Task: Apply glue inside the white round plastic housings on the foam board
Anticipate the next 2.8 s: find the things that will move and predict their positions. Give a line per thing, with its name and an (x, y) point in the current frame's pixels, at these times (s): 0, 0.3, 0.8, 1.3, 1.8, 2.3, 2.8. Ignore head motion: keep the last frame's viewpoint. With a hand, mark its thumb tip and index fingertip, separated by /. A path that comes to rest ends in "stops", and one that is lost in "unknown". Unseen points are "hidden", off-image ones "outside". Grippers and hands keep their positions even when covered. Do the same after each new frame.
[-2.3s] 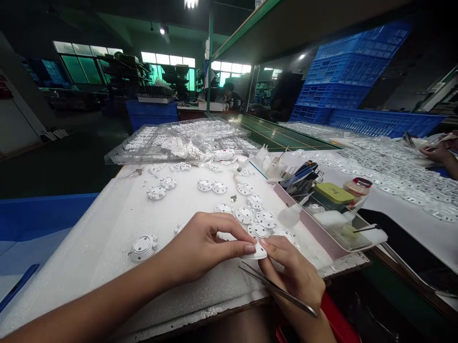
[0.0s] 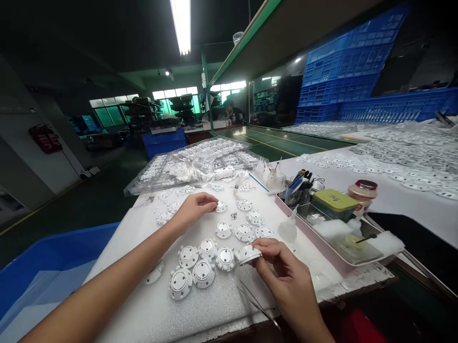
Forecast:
white round plastic housing: (248, 254) (248, 252) (250, 249) (250, 247) (248, 256) (238, 251) (227, 244)
left hand: (218, 200)/(218, 201) (231, 179)/(229, 180) (232, 183)/(229, 183) (245, 250)/(245, 242) (248, 275)/(246, 261) (232, 257)/(229, 255) (225, 250)/(220, 246)

